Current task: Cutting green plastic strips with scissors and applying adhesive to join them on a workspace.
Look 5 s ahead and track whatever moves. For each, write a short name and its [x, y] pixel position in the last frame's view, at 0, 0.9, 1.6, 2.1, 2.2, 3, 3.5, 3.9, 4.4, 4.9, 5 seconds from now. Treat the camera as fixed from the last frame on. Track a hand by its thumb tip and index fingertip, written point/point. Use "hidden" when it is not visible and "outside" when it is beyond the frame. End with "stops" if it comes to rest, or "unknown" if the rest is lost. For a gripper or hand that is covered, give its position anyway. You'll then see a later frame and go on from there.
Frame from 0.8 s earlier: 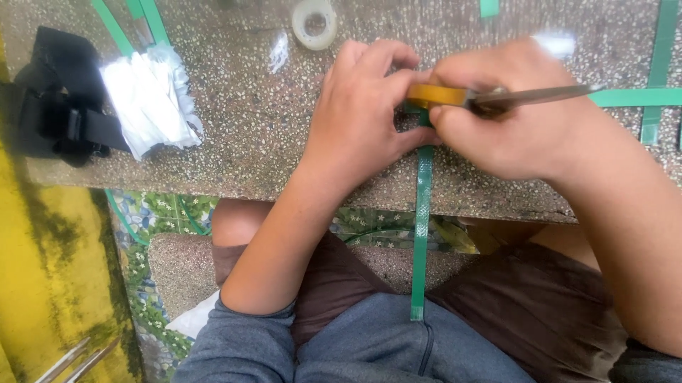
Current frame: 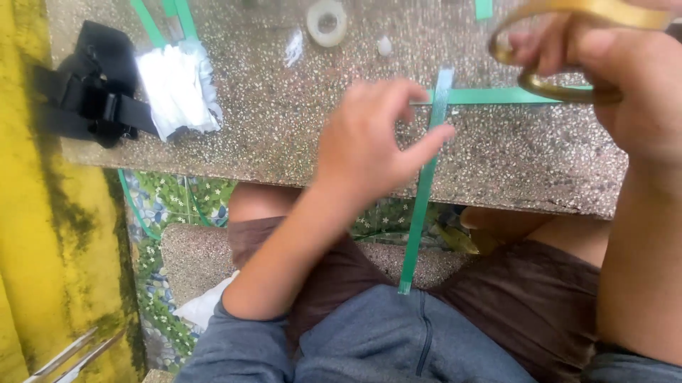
yellow-handled scissors: [581, 53] [569, 19] outside [564, 4] stops
green plastic strip with white adhesive: [426, 181] [408, 175] [440, 160] [483, 108] [486, 108] [495, 133] [494, 135] [489, 131] stops
left hand: [450, 131]/[424, 109] [414, 129]/[424, 105] [452, 112]/[462, 94] [483, 54]/[481, 37] [466, 41]/[466, 34] [419, 29]/[430, 75] [438, 38]/[436, 68] [441, 44]/[431, 67] [443, 37]/[426, 70] [454, 39]/[408, 70] [451, 39]/[436, 64]
right hand: [586, 42]/[555, 66] [552, 25]/[584, 35] outside [474, 76]/[456, 58] [472, 78]/[457, 78] [470, 107]/[450, 119] [465, 110]/[449, 115] [460, 105]/[445, 110] [461, 100]/[449, 108] [457, 100]/[445, 105] [458, 98]/[443, 105]

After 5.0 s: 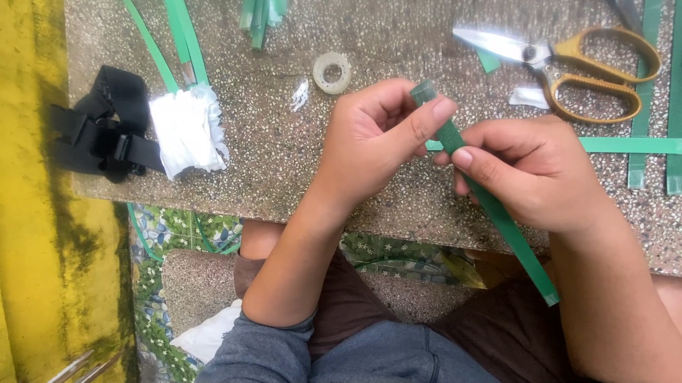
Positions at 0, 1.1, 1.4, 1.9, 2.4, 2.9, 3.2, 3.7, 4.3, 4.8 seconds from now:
green plastic strip with white adhesive: [486, 194] [482, 187] [484, 190] [494, 200] [497, 205] [492, 191] [491, 189] [491, 195] [490, 198] [485, 203]
left hand: [447, 111]/[433, 129] [449, 109]/[432, 130] [436, 98]/[447, 111] [444, 107]/[449, 80] [429, 96]/[434, 57] [444, 97]/[438, 79] [433, 95]/[425, 94] [433, 93]/[428, 79] [438, 93]/[435, 84] [448, 102]/[446, 94]
right hand: [456, 156]/[441, 160] [455, 153]/[444, 159] [456, 152]/[442, 153] [458, 149]/[444, 147] [457, 152]/[443, 153] [461, 141]/[460, 89] [456, 150]/[448, 104] [455, 153]/[446, 108] [457, 140]/[449, 110] [457, 139]/[449, 107]

